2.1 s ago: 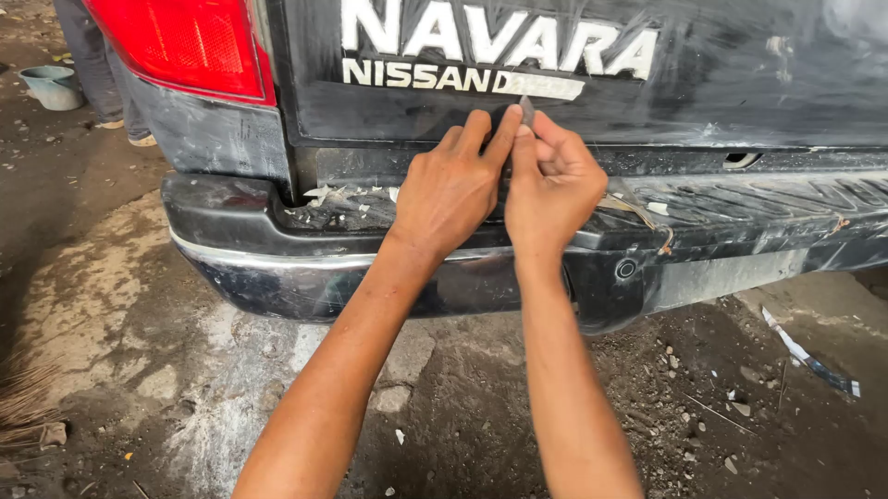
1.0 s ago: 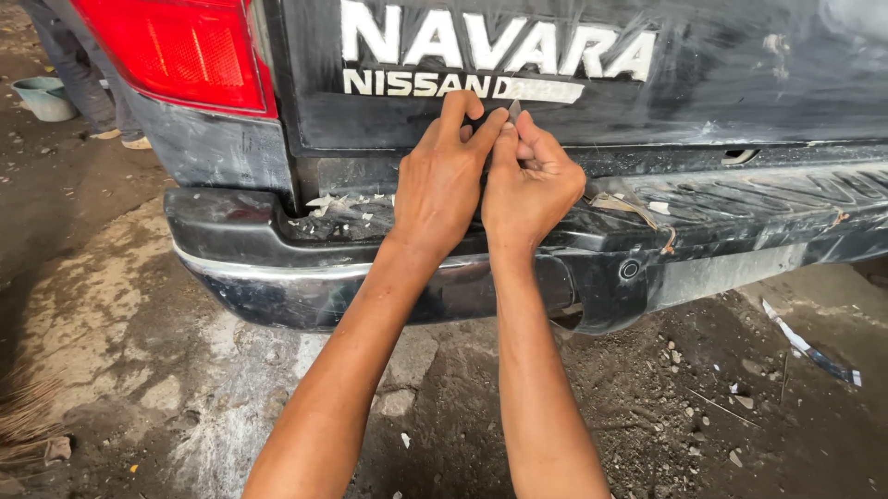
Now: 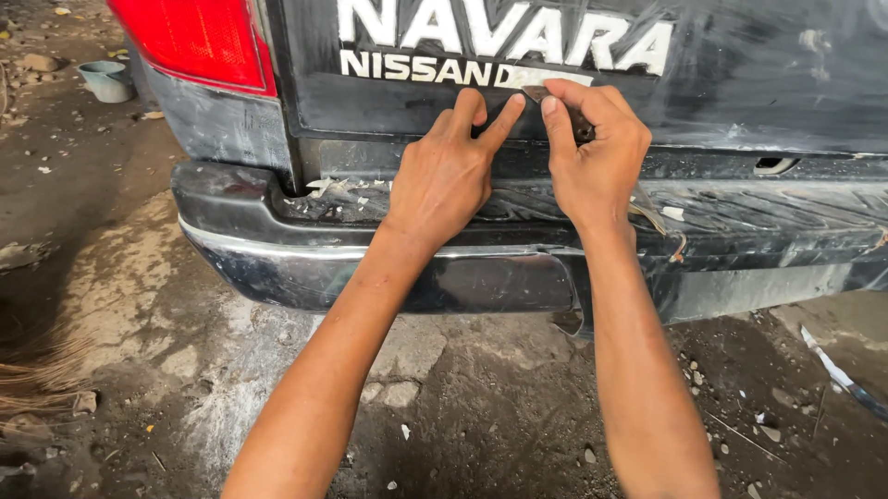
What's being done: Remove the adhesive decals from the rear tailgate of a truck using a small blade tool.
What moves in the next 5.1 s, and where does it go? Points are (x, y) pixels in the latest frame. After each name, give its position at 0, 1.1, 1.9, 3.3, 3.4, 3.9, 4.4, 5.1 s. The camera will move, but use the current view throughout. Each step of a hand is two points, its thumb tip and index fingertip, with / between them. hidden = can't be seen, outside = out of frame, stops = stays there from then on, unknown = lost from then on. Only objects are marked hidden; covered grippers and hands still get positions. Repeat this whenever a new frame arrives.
small metal blade: (536, 94) (567, 86) (522, 108) (505, 106) (505, 104) (508, 108) (517, 103) (511, 109)
left hand: (477, 154)/(519, 95) (489, 149)/(527, 81) (490, 154)/(508, 97) (482, 158)/(487, 108) (483, 157)/(488, 107) (483, 165)/(495, 113) (484, 167)/(498, 108) (480, 163)/(500, 103)
right hand: (549, 97)/(554, 83) (573, 98)/(579, 89) (515, 125)/(530, 102) (503, 119)/(511, 103) (503, 118)/(511, 103) (511, 123)/(509, 113) (521, 117)/(527, 102) (514, 124)/(516, 105)

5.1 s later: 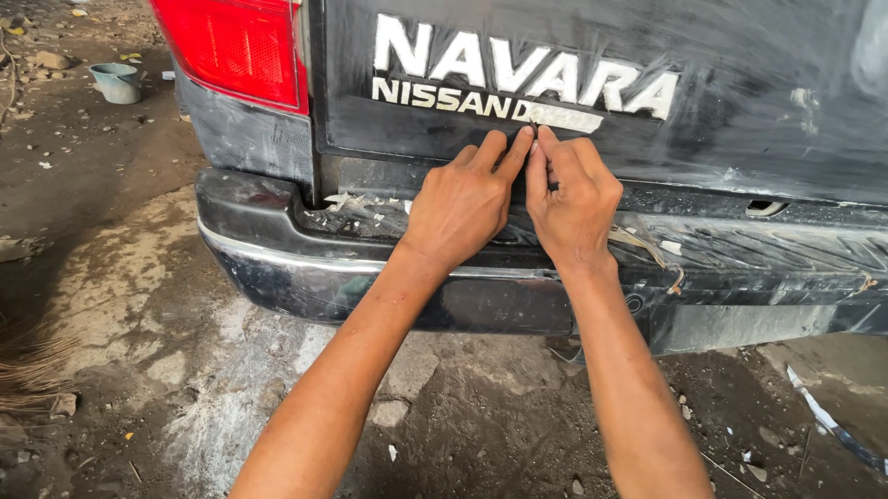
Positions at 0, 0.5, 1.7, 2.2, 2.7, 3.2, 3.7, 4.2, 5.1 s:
small metal blade: (536, 132) (537, 134) (540, 133) (538, 132) (538, 133) (558, 148) (550, 132) (545, 130) (531, 128)
right hand: (538, 146)/(541, 129) (536, 149)/(541, 144) (541, 144)/(546, 132) (540, 142)/(544, 131) (540, 142)/(545, 129) (561, 152)/(567, 140) (550, 141)/(560, 122) (547, 138)/(553, 125) (529, 137)/(537, 125)

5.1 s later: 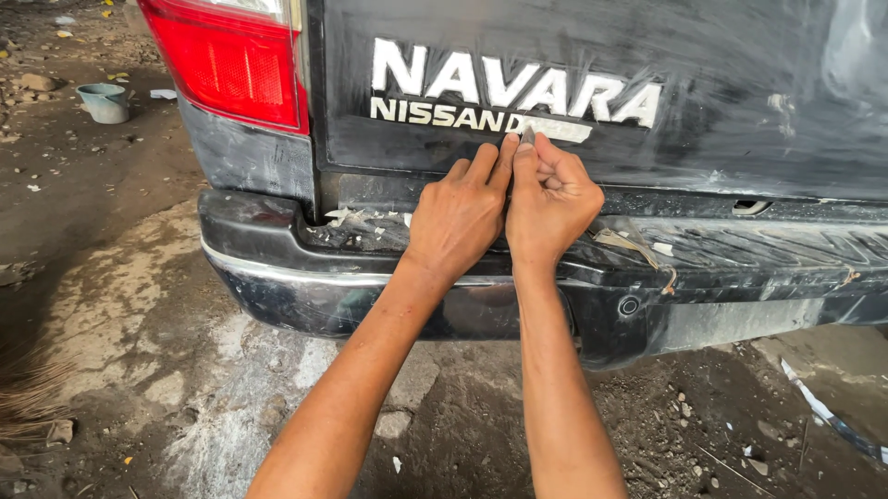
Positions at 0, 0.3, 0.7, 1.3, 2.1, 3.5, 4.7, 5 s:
small metal blade: (529, 137) (527, 138) (526, 137) (576, 136) (543, 140) hidden (528, 144) (519, 145)
left hand: (498, 192)/(511, 132) (499, 190)/(510, 132) (502, 189)/(507, 130) (501, 187)/(525, 119) (499, 195)/(529, 132) (497, 198)/(526, 136) (499, 191)/(508, 141) (492, 193)/(504, 144)
right hand: (527, 146)/(534, 135) (528, 146)/(533, 136) (528, 144)/(532, 135) (580, 135)/(582, 124) (555, 157)/(555, 141) (558, 172)/(543, 136) (523, 162)/(536, 144) (518, 164)/(529, 146)

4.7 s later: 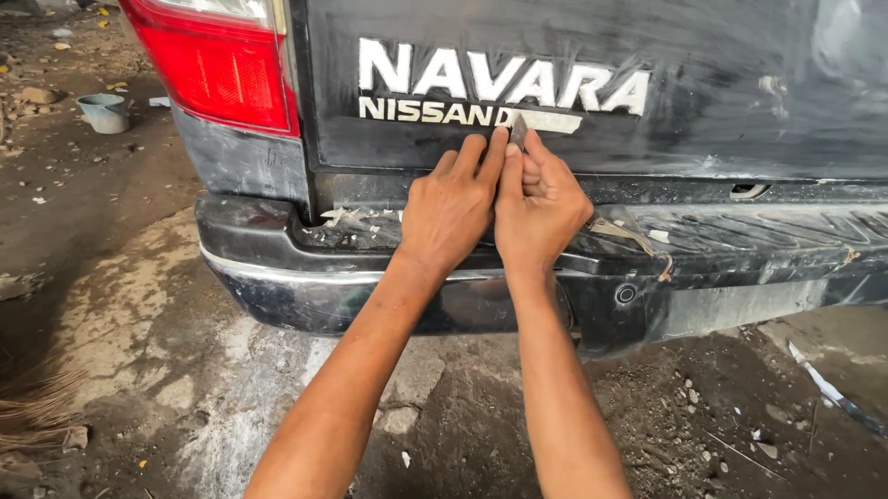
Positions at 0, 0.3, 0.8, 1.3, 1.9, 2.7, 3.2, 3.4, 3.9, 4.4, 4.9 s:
small metal blade: (519, 130) (510, 131) (500, 127) (517, 132) (517, 131) (508, 133) stops
left hand: (492, 178)/(499, 127) (485, 181)/(495, 131) (480, 177)/(481, 127) (482, 183)/(492, 126) (475, 183)/(504, 124) (468, 189)/(502, 128) (472, 191)/(501, 134) (478, 188)/(498, 135) (480, 187)/(488, 142) stops
right hand: (515, 148)/(527, 130) (510, 151)/(520, 132) (498, 149)/(502, 127) (513, 148)/(529, 126) (527, 148)/(527, 126) (524, 157)/(509, 125) (510, 156)/(514, 135) stops

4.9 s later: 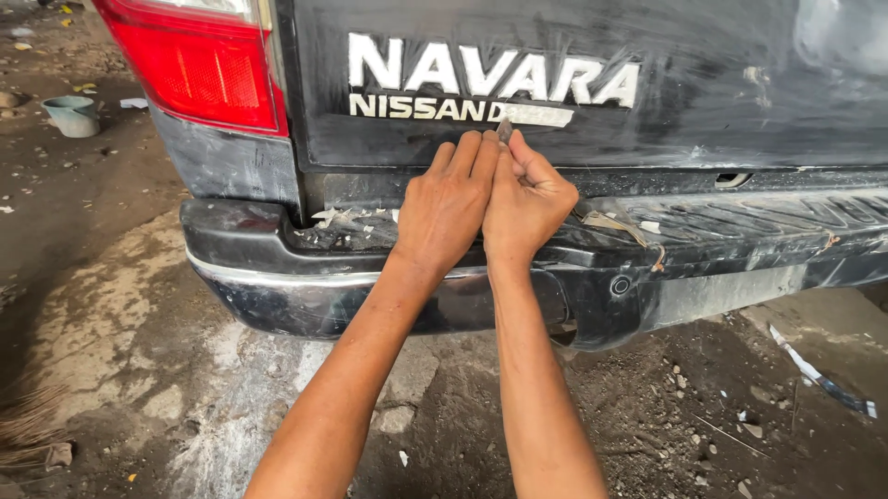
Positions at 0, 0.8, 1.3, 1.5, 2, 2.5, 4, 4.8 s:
small metal blade: (505, 130) (525, 136) (528, 144) (531, 143) (533, 153) (511, 142) outside outside
tiny white tape scrap: hidden hidden hidden hidden hidden hidden (516, 168) (548, 175)
left hand: (482, 179)/(487, 135) (493, 176)/(513, 123) (500, 178)/(525, 123) (500, 179)/(527, 122) (506, 164)/(504, 145) (473, 176)/(482, 155) (524, 175)/(516, 174) (553, 183)/(546, 180)
right hand: (504, 144)/(512, 131) (530, 146)/(532, 135) (528, 150)/(527, 137) (531, 151)/(529, 138) (535, 156)/(534, 148) (522, 147)/(517, 143) outside outside

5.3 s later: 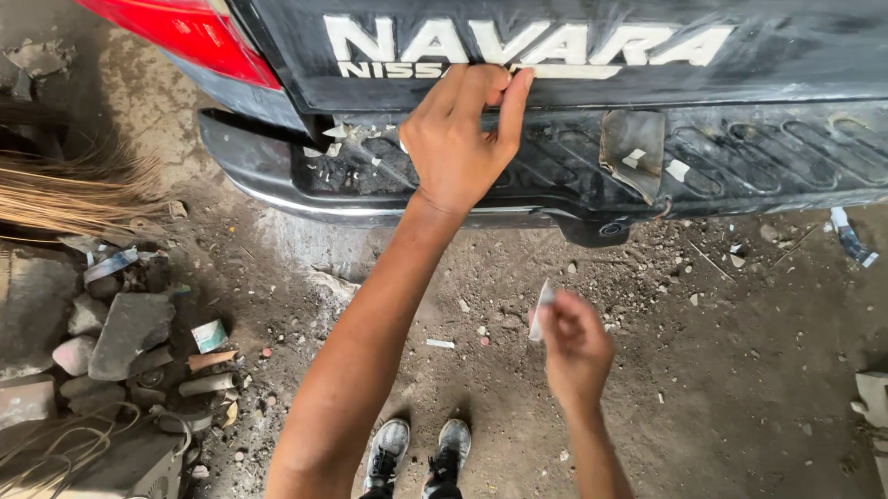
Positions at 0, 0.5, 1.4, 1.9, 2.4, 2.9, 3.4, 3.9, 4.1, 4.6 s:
small metal blade: (542, 308) (547, 86) (535, 64) (535, 66) (542, 73) (546, 71) (550, 73) (556, 76) (556, 80) (566, 114)
tiny white tape scrap: (551, 101) (533, 84) (532, 88) (532, 88) (539, 93) (541, 93) (539, 88) (542, 85) (542, 92) hidden
left hand: (523, 72)/(501, 86) (497, 135)/(530, 76) (483, 145)/(528, 80) (488, 144)/(528, 79) (487, 132)/(537, 86) (487, 135)/(538, 87) (491, 145)/(535, 79) (489, 133)/(541, 75) (494, 130)/(542, 80) (544, 72)/(513, 91)
right hand: (544, 312)/(551, 297) (540, 102)/(551, 101) (527, 90)/(535, 80) (521, 93)/(528, 89) (533, 101)/(537, 89) (539, 92)/(547, 83) (552, 86)/(558, 77) (568, 81)/(572, 77) (566, 87)/(570, 77) (571, 122)/(579, 117)

